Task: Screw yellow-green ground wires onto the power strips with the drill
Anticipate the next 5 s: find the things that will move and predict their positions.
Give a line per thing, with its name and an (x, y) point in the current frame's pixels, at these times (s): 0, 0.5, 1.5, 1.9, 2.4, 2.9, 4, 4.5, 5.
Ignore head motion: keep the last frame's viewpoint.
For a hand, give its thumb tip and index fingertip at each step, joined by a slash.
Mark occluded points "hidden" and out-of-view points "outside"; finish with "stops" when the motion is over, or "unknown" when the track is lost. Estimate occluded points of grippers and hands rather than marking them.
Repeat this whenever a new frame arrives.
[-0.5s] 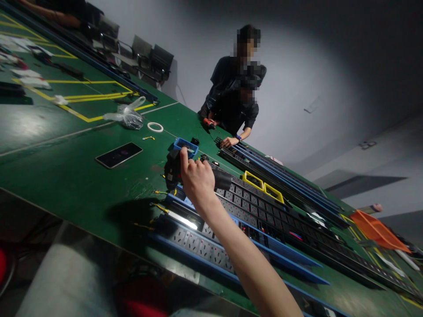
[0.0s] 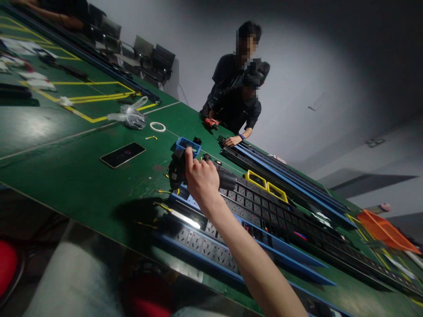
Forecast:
right hand: (194, 168)/(188, 148) (195, 168)/(191, 148) (203, 169)/(200, 148) (203, 169)/(197, 148) (198, 170)/(192, 148) (203, 176)/(193, 148) (204, 177)/(198, 142) (199, 170)/(191, 144) (199, 172)/(192, 144)

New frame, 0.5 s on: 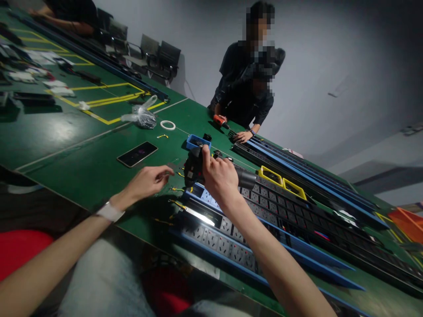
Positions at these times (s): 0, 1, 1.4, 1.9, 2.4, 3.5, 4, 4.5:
left hand: (172, 181)/(175, 179) (177, 192)/(177, 188) (179, 185)/(172, 189) stops
right hand: (210, 167)/(204, 147) (217, 167)/(213, 146) (217, 168)/(210, 146) (211, 169)/(205, 147) (217, 175)/(206, 146) (218, 176)/(211, 141) (213, 169)/(205, 143) (213, 171)/(205, 142)

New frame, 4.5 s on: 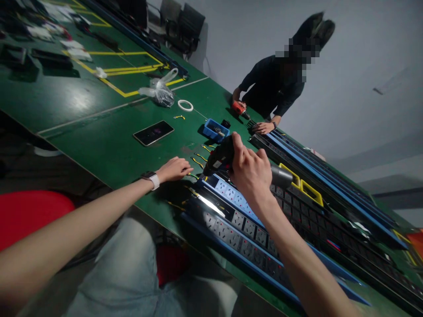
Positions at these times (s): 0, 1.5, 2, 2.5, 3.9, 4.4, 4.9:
black cordless drill: (235, 164) (238, 167) (236, 171) (248, 164) (244, 166) (244, 165) (240, 164)
right hand: (236, 164)/(235, 131) (229, 173)/(235, 138) (234, 169)/(232, 139) (243, 162)/(237, 132) (242, 171)/(238, 136) (241, 161)/(236, 137) (234, 157)/(226, 137)

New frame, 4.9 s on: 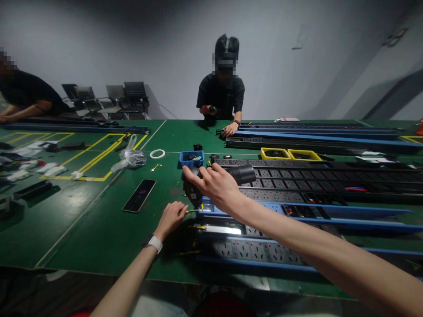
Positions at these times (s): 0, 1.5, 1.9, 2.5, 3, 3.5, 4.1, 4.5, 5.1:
black cordless drill: (210, 180) (209, 180) (210, 179) (211, 180) (217, 181) (217, 182) (219, 182) (215, 184) (212, 182)
yellow-green ground wire: (192, 211) (191, 217) (191, 216) (191, 215) (200, 208) (195, 209) (190, 212) stops
left hand: (188, 206)/(184, 215) (188, 208)/(183, 216) (188, 207)/(183, 216) (188, 208)/(184, 215) (194, 211)/(201, 212) (196, 206)/(198, 206) (188, 213)/(187, 216) stops
right hand: (202, 179)/(184, 168) (203, 179)/(184, 169) (204, 190)/(185, 166) (209, 179)/(187, 167) (209, 178)/(194, 163) (214, 181)/(194, 166) (218, 187)/(196, 162) (221, 187)/(193, 164) (210, 180)/(187, 167)

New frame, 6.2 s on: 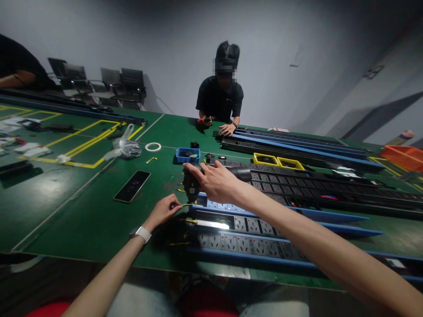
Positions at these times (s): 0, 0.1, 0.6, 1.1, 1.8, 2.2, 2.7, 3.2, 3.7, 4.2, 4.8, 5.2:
right hand: (204, 184)/(184, 163) (204, 184)/(183, 164) (202, 177)/(186, 165) (208, 177)/(190, 163) (207, 177)/(191, 164) (208, 175)/(189, 163) (207, 176)/(190, 163) (207, 177)/(187, 163) (210, 181)/(189, 162) (201, 176)/(183, 166) (202, 177)/(185, 165) (205, 177)/(191, 164)

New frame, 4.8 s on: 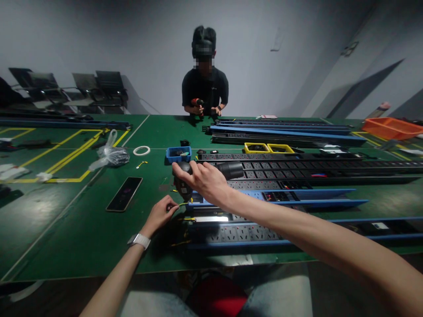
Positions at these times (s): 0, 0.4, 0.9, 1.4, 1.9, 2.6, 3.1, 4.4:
right hand: (193, 174)/(173, 165) (196, 174)/(179, 163) (195, 174)/(175, 165) (197, 174)/(176, 164) (201, 172)/(183, 158) (198, 173)/(177, 162) (198, 173)/(177, 161) (194, 172)/(174, 163)

